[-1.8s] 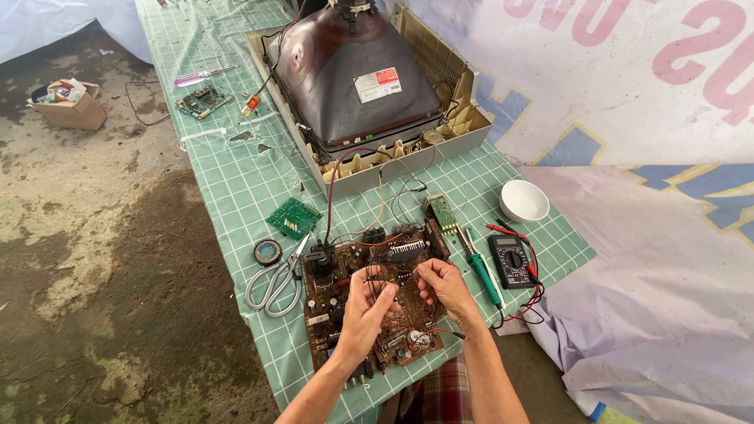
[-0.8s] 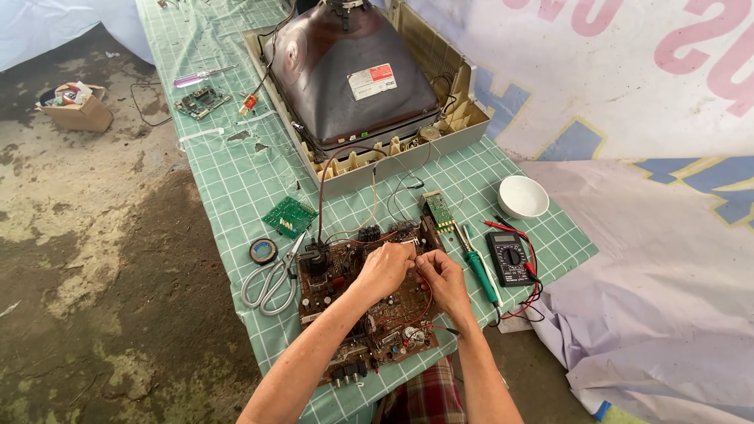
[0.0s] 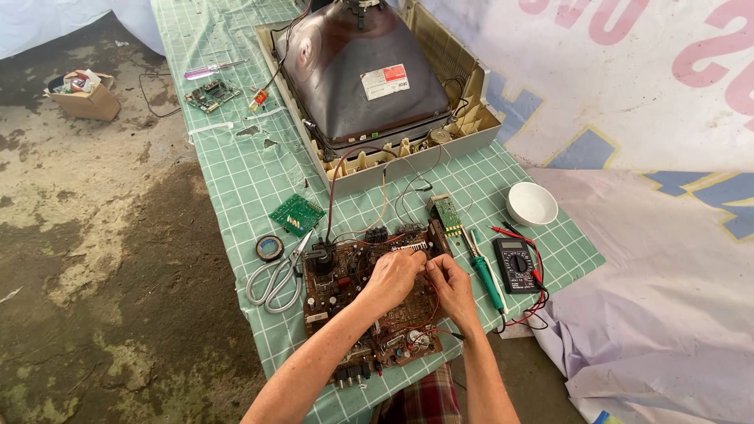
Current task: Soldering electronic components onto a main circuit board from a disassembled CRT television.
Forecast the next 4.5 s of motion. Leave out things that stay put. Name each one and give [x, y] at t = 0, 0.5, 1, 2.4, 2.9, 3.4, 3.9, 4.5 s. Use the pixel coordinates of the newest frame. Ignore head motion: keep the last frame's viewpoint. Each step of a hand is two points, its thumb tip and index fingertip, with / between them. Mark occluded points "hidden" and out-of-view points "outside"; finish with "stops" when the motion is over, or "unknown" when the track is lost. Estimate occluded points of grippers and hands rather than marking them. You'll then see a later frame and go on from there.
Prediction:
thin red and black wire with black connector: [436, 303] [438, 303] [437, 304] [435, 310] [434, 310] [435, 307] [444, 308] [452, 307]
left hand: [420, 267]/[419, 271] [423, 269]/[424, 271] [425, 269]/[423, 274] [416, 274]/[414, 279] [412, 278]/[409, 280] stops
right hand: [429, 263]/[426, 273] [461, 261]/[455, 264] [430, 268]/[429, 274] [423, 274]/[423, 286] [418, 277]/[420, 285] [440, 275]/[455, 264] [468, 265]/[465, 256] [477, 254]/[472, 255]

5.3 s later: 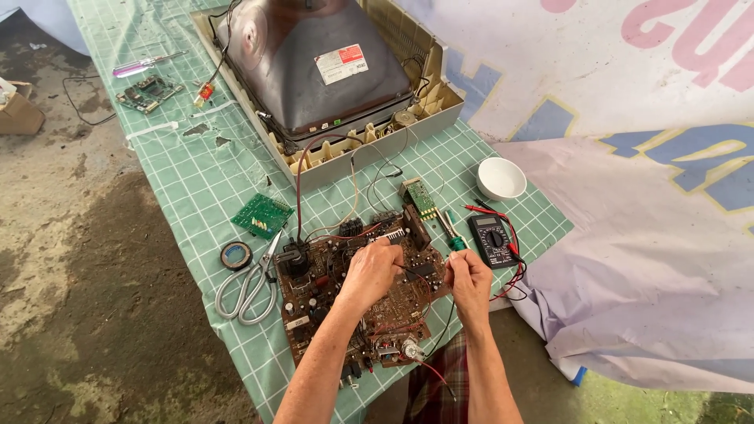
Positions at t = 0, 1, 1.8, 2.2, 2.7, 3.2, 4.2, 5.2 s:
thin red and black wire with black connector: [451, 306] [429, 291] [416, 293] stops
left hand: [399, 273]/[400, 272] [398, 263]/[402, 265] [396, 259]/[398, 263] [395, 256]/[397, 260] [395, 256]/[396, 255] [395, 257]/[395, 258] stops
right hand: [453, 253]/[444, 266] [433, 247]/[436, 235] [405, 255]/[402, 268] [403, 257]/[402, 265] [402, 252]/[402, 262] [404, 252]/[401, 271] [400, 257]/[399, 269] [403, 260]/[400, 274]

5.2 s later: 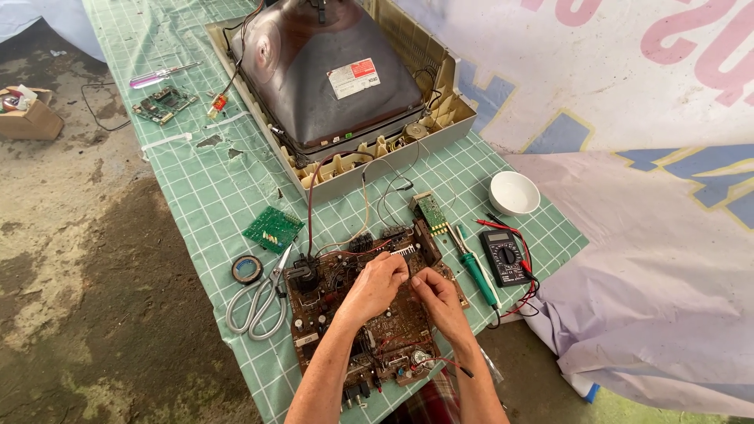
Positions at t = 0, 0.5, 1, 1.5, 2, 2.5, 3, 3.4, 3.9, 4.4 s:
right hand: [413, 278]/[409, 292] [414, 279]/[412, 288] [415, 278]/[413, 288] [412, 277]/[410, 286] [411, 277]/[410, 284] [420, 271]/[415, 275] [420, 273]/[418, 264] [411, 278]/[407, 276] [412, 276]/[409, 290] [411, 277]/[410, 292]

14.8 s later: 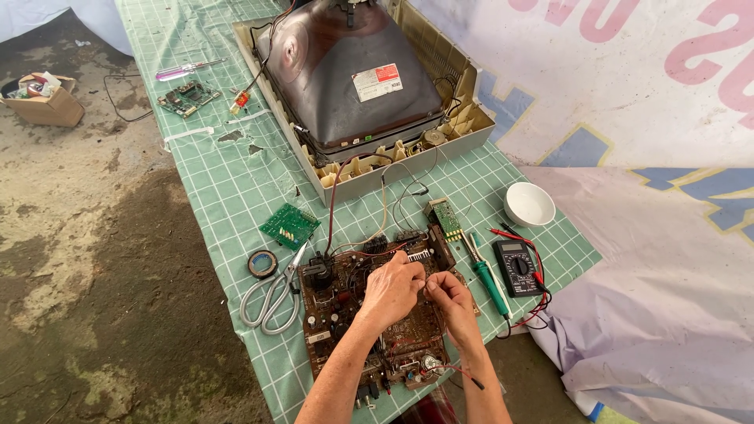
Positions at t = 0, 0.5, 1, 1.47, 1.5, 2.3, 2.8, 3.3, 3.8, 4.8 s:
thin red and black wire with black connector: [443, 318] [443, 319] [441, 319] [440, 311] [441, 311] [411, 288] [416, 296] [426, 292] stops
left hand: [419, 279]/[420, 280] [422, 284]/[421, 288] [421, 285]/[419, 291] [400, 270]/[406, 269] [399, 271]/[404, 270] [389, 281]/[406, 273] [401, 281]/[408, 272] [411, 280]/[420, 280] stops
right hand: [429, 284]/[428, 288] [427, 285]/[425, 290] [430, 286]/[426, 295] [438, 282]/[435, 286] [438, 282]/[436, 285] [410, 300]/[406, 282] [412, 291]/[416, 277] [424, 284]/[426, 275] [425, 283]/[422, 290] [426, 282]/[422, 291]

